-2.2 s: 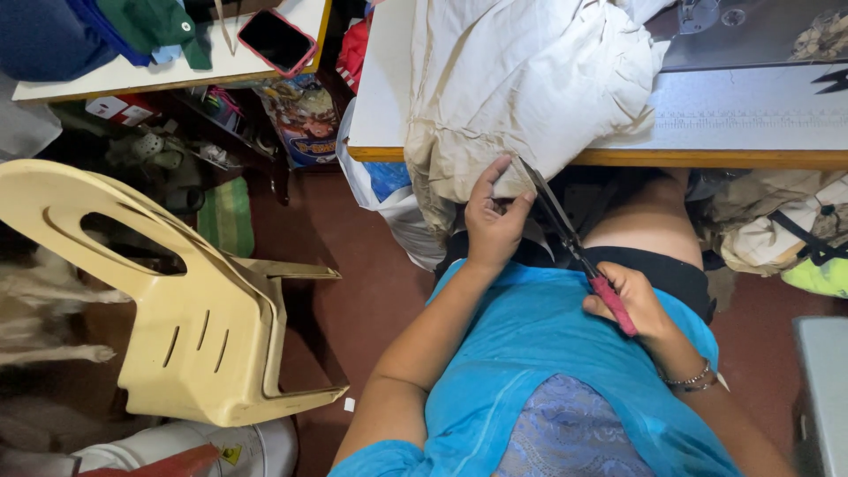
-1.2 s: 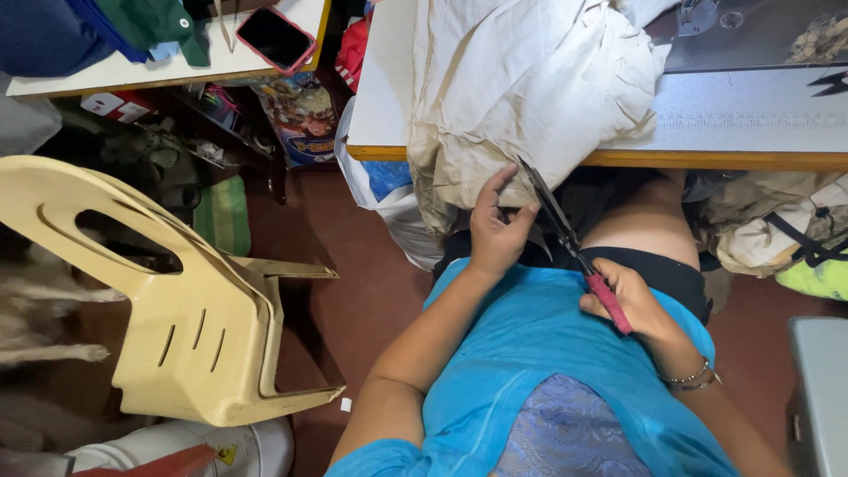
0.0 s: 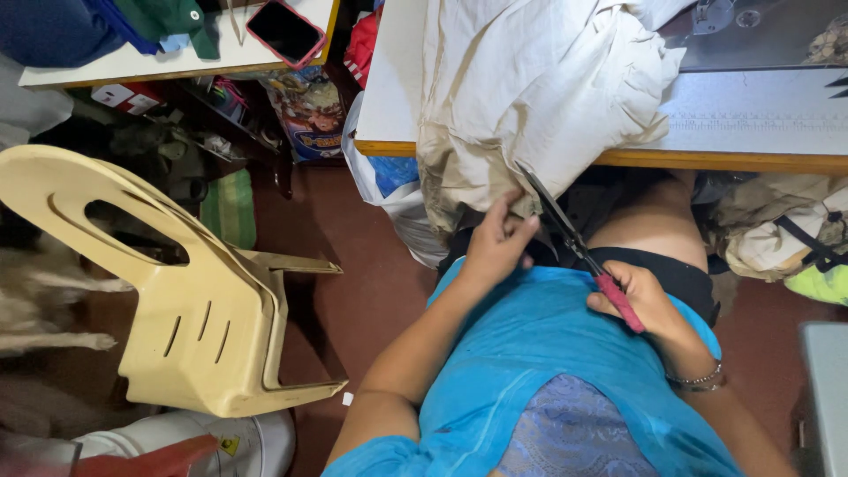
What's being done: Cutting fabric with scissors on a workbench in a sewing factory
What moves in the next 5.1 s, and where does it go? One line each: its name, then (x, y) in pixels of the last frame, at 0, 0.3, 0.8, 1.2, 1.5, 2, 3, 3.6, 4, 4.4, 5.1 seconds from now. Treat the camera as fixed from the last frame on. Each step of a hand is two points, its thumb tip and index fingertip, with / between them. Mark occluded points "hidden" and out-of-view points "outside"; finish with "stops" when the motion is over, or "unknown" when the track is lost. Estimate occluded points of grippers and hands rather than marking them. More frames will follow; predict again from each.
left hand: (538, 220)/(522, 193) (498, 183)/(492, 166) (512, 189)/(493, 175) (518, 197)/(515, 201) (512, 197)/(512, 205) (510, 201)/(510, 208) (510, 209)/(510, 217) (514, 214)/(512, 221) (518, 222)/(517, 228) (515, 224)/(514, 229) (512, 222)/(510, 228)
right hand: (584, 297)/(608, 296) (589, 301)/(615, 298) (599, 310)/(631, 300) (596, 313)/(622, 301) (596, 313)/(621, 302) (595, 313)/(621, 302) (589, 313)/(618, 304) (582, 312)/(614, 304) stops

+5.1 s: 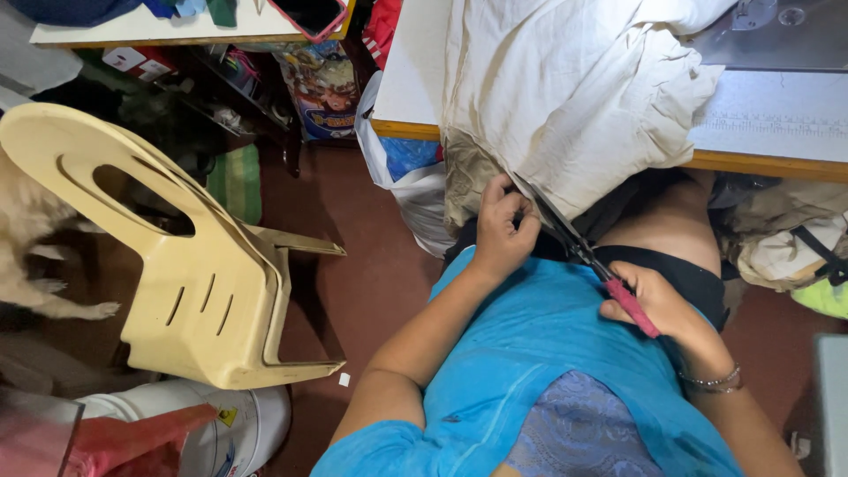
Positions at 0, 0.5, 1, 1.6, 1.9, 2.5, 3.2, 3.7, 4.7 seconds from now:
left hand: (529, 212)/(527, 218) (527, 214)/(523, 219) (510, 189)/(508, 200) (510, 191)/(509, 198) (510, 194)/(510, 197) (511, 196)/(511, 200) (512, 200)/(512, 204) (520, 206)/(518, 210) (517, 208)/(513, 214)
right hand: (596, 309)/(622, 299) (599, 308)/(632, 300) (591, 309)/(621, 302) (594, 311)/(625, 302) (593, 309)/(623, 298) (591, 305)/(623, 296) (585, 307)/(617, 301) (586, 305)/(614, 294) (578, 300)/(612, 297)

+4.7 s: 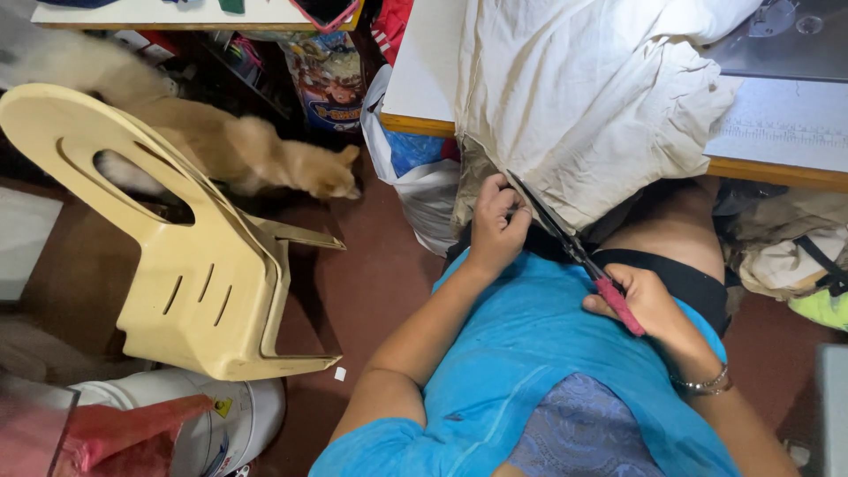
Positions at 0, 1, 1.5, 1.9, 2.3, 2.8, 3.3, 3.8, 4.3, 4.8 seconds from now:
large scissors with pink handle: (580, 254) (577, 249) (576, 250) (574, 250) (573, 242) (572, 241) (574, 241) (583, 231) (661, 126) (708, 66)
cream-white fabric: (576, 98) (578, 100) (578, 102) (578, 103) (579, 102) (578, 101) (579, 99) (588, 86) (630, 27) outside
left hand: (525, 208)/(520, 214) (532, 209)/(524, 217) (534, 212)/(524, 217) (534, 215)/(524, 220) (531, 216)/(522, 222) (527, 215)/(519, 224) (529, 218)/(522, 218) (489, 149)/(486, 134) (572, 4)/outside outside
right hand: (581, 302)/(616, 300) (578, 299)/(606, 295) (578, 298)/(603, 296) (576, 295)/(607, 298) (578, 289)/(605, 287) (578, 291)/(604, 286) (578, 291)/(609, 286) (586, 277)/(611, 275) (652, 169)/(678, 181) (708, 106)/(735, 113)

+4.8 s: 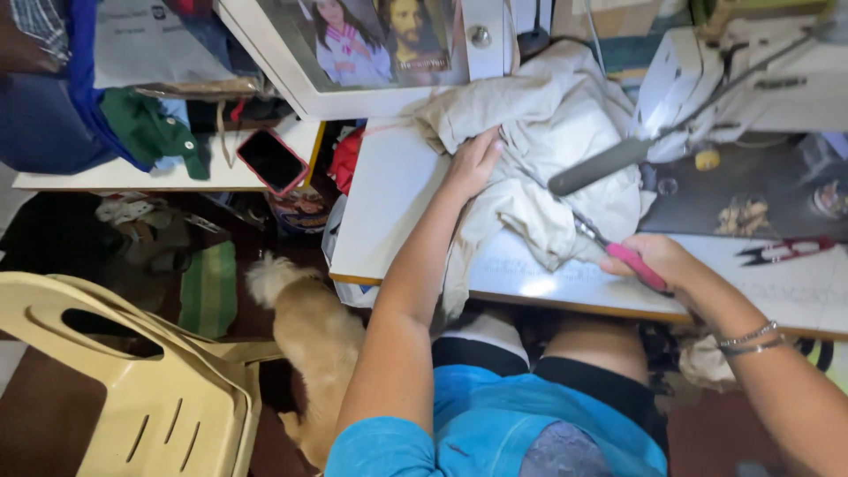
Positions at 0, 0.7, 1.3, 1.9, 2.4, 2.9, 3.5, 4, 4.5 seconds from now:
large scissors with pink handle: (592, 232) (591, 240) (582, 234) (583, 254) (571, 211) (575, 210) (567, 251) (609, 319) (606, 336)
cream-white fabric: (541, 159) (552, 150) (544, 197) (544, 197) (544, 197) (552, 174) (533, 179) (527, 201) (520, 213)
left hand: (499, 143)/(501, 125) (498, 150)/(501, 135) (415, 327)/(365, 294) (518, 386)/(490, 353) (577, 403)/(560, 375) (492, 293)/(463, 253) (418, 246)/(409, 243) (471, 275)/(457, 244) (494, 291)/(476, 286)
right hand: (598, 266)/(622, 271) (609, 278)/(631, 275) (587, 269)/(620, 270) (582, 305)/(618, 285) (597, 255)/(617, 251) (611, 251)/(627, 255) (589, 293)/(618, 291) (644, 368)/(658, 363) (641, 385)/(661, 375)

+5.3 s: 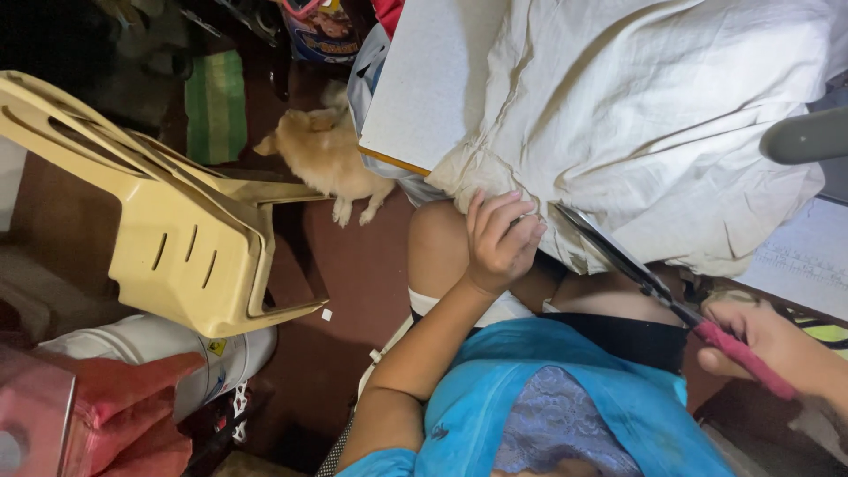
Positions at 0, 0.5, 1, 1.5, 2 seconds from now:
large scissors with pink handle: (662, 291) (625, 284) (599, 281) stops
right hand: (693, 354)/(724, 346) (643, 343)/(676, 334) (604, 340)/(601, 315) (604, 336)/(603, 314) (603, 331)/(636, 329)

